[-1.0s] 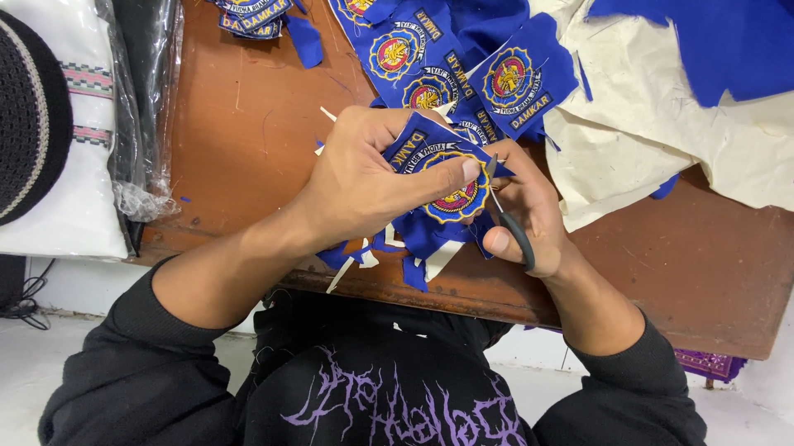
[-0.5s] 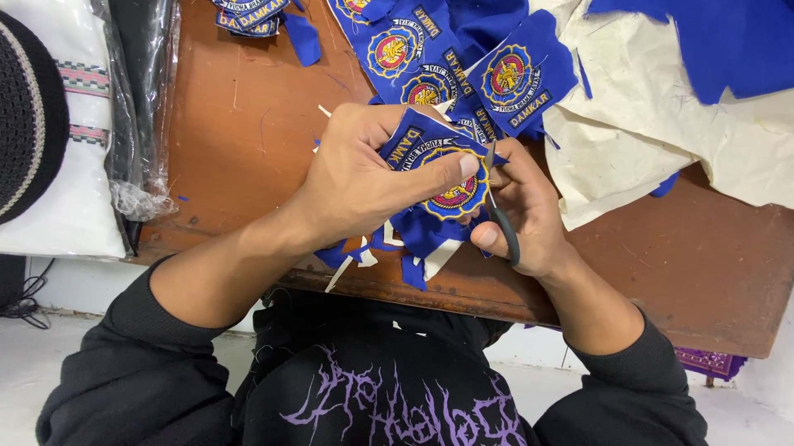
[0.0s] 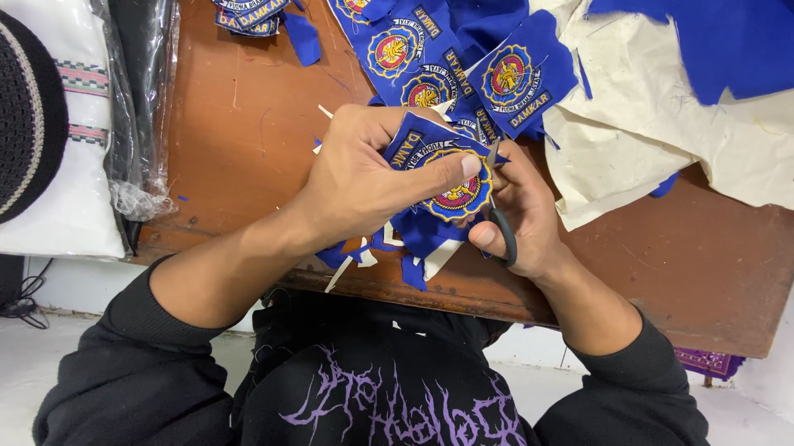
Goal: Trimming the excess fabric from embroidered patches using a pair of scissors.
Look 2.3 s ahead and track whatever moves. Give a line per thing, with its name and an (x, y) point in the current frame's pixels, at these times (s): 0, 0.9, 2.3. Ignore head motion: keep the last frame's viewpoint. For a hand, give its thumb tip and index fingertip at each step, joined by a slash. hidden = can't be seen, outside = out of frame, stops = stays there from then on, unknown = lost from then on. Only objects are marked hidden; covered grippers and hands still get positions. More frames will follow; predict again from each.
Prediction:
blue embroidered DAMKAR patch: (442, 170) (444, 172) (451, 154)
left hand: (474, 162)/(465, 166) (474, 159)/(466, 167) (481, 157)/(471, 148)
right hand: (478, 231)/(464, 157) (474, 229)/(462, 159) (481, 223)/(486, 176)

